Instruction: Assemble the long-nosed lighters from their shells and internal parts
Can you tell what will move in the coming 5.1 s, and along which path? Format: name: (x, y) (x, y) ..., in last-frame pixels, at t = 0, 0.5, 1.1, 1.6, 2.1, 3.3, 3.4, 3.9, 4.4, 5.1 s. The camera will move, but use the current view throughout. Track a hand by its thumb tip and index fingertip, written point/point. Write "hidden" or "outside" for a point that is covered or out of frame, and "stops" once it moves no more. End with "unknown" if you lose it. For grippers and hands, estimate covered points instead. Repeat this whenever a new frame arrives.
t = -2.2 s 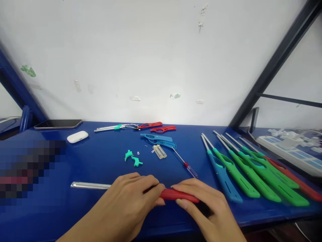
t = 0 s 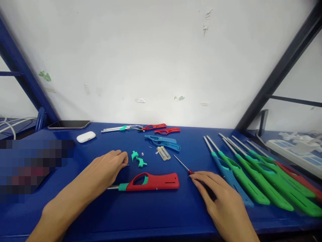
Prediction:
screwdriver with red and clear handle: (189, 171) (196, 167) (184, 184) (184, 183) (184, 184) hidden hidden hidden (209, 179) (224, 165)
tiny metal screw: hidden hidden (152, 162) (156, 166) (157, 167) (158, 173) (161, 179) hidden hidden hidden
left hand: (122, 161)/(123, 171) (139, 154)/(133, 170) (152, 160)/(150, 160) (157, 162)/(157, 170) (159, 161)/(158, 169) (165, 171)/(166, 180) (164, 176)/(168, 183) (163, 181)/(174, 186) (169, 178)/(174, 185) (169, 175)/(167, 181)
right hand: (197, 180)/(191, 177) (207, 180)/(200, 175) (197, 194)/(190, 196) stops

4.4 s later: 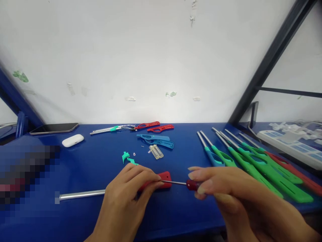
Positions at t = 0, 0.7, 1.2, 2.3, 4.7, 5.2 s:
screwdriver with red and clear handle: (186, 184) (188, 168) (182, 160) (174, 164) hidden (181, 168)
left hand: (159, 178)/(163, 186) (158, 175)/(156, 182) (151, 171)/(156, 174) (146, 169)/(149, 167) (147, 178)/(154, 171) (160, 173)/(170, 172)
right hand: (213, 182)/(201, 193) (206, 150)/(194, 162) (192, 140)/(188, 154) (185, 154)/(178, 153) unknown

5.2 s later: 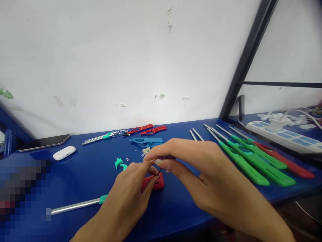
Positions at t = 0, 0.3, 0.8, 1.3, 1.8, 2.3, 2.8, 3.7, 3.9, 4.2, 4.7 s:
red long-nosed lighter: (147, 184) (147, 184) (151, 182) (148, 185) (147, 186) (148, 186) (146, 188) (146, 187) (147, 187) (105, 212) (99, 212)
screwdriver with red and clear handle: (160, 169) (163, 164) (162, 164) (157, 164) (151, 164) (153, 166) (155, 167) (154, 170) (153, 171) (149, 174) (141, 181)
left hand: (150, 175)/(160, 174) (154, 173)/(161, 171) (155, 175)/(162, 171) (147, 187)/(154, 178) (147, 187)/(153, 179) (147, 188)/(155, 179) (150, 191)/(156, 178) (150, 190)/(156, 177) (149, 194)/(156, 172) (150, 192)/(157, 174) (147, 188)/(154, 196)
right hand: (166, 164)/(143, 164) (159, 155)/(143, 155) (159, 154)/(144, 148) (151, 154)/(143, 156) (151, 151)/(139, 150) (156, 150)/(142, 147) (149, 151)/(161, 158) (145, 153)/(179, 163) (142, 156)/(178, 165) (134, 169)/(172, 176) (141, 172)/(153, 168)

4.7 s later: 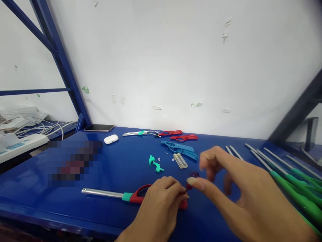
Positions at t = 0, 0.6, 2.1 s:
screwdriver with red and clear handle: (191, 183) (195, 176) (193, 183)
right hand: (191, 174)/(202, 174) (188, 174)/(192, 171) (195, 170)/(207, 181)

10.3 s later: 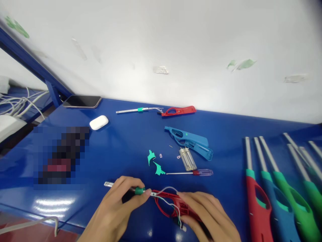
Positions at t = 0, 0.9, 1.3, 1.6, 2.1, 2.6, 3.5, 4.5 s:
green plastic trigger: (151, 156) (151, 156) (151, 156) (151, 156) (151, 156) (151, 156) (151, 157) (159, 209)
left hand: (132, 197)/(153, 196) (141, 193)/(144, 189) (134, 199)/(153, 191) (127, 196)/(150, 194) (130, 198)/(150, 194) (135, 196)/(149, 194) (148, 163)/(150, 154) (142, 202)/(152, 201)
right hand: (183, 215)/(179, 197) (186, 212)/(180, 198) (186, 213)/(179, 201) (186, 211)/(180, 200) (185, 217)/(183, 203) (184, 217)/(182, 213) (192, 220)/(183, 209) (195, 218)/(184, 210)

